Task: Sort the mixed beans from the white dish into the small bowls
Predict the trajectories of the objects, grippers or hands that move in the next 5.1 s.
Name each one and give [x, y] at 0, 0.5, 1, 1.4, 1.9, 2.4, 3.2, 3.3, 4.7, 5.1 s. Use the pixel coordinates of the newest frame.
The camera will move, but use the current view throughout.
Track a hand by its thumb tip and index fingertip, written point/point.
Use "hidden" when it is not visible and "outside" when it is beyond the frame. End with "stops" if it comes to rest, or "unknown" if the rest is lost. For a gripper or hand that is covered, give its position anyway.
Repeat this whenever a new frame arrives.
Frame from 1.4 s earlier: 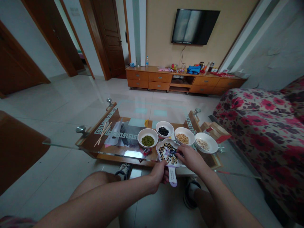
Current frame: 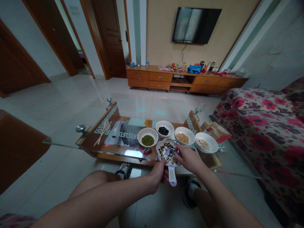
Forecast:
small metal spoon with purple handle: [174, 150] [173, 152] [173, 152] [173, 151] [173, 151] [172, 152] [172, 151] [172, 151] [182, 153] [179, 155]
right hand: [175, 152]/[175, 152] [173, 152]/[174, 152] [173, 152]/[174, 152] [173, 152]/[174, 152] [173, 152]/[174, 152] [173, 152]/[173, 152] [172, 152]/[173, 151] [172, 151]/[173, 152] [182, 154]/[183, 154] [180, 156]/[182, 157]

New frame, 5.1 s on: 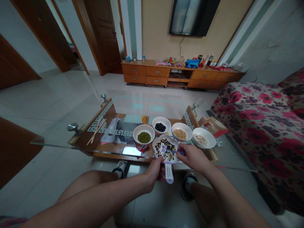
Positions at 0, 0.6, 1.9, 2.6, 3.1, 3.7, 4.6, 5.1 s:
small metal spoon with purple handle: [177, 151] [176, 152] [176, 150] [174, 149] [173, 143] [169, 129] [173, 148] [170, 147]
right hand: [177, 153]/[179, 153] [176, 153]/[178, 153] [176, 152]/[178, 153] [176, 151]/[176, 152] [175, 144]/[175, 145] [170, 131]/[171, 131] [173, 150]/[174, 150] [171, 149]/[172, 149]

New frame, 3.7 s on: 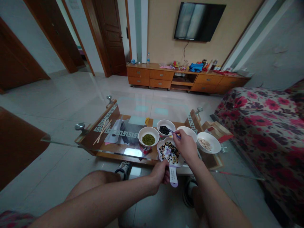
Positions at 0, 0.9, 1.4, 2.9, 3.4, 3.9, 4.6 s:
small metal spoon with purple handle: [173, 132] [177, 151] [174, 150] stops
right hand: [174, 134]/[175, 134] [177, 153]/[178, 153] [174, 153]/[175, 152] [174, 152]/[175, 152] [174, 152]/[175, 152] [173, 152]/[174, 152] [173, 152]/[172, 152]

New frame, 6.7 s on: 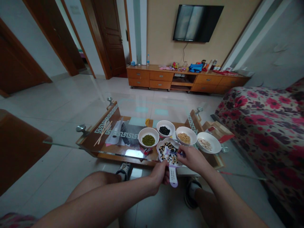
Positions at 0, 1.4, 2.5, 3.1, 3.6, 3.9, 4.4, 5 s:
small metal spoon with purple handle: [178, 151] [174, 147] [173, 153] [172, 153] [172, 153] [172, 150] [175, 137] [179, 139]
right hand: [178, 154]/[179, 155] [173, 148]/[174, 149] [173, 153]/[174, 154] [172, 153]/[172, 154] [172, 153]/[173, 154] [173, 150]/[173, 151] [176, 139]/[177, 141] [180, 140]/[181, 140]

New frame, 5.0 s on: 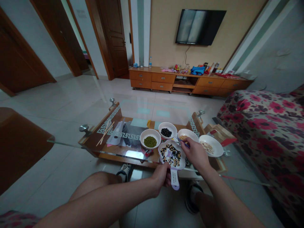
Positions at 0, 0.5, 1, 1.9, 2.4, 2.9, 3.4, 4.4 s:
small metal spoon with purple handle: [181, 141] [181, 148] [182, 150] [182, 151] [177, 140] [176, 140] [177, 141] [180, 150]
right hand: [181, 142]/[182, 143] [182, 151]/[184, 152] [182, 151]/[184, 153] [182, 151]/[184, 153] [178, 142]/[179, 143] [177, 141]/[178, 142] [178, 142]/[179, 143] [181, 152]/[182, 152]

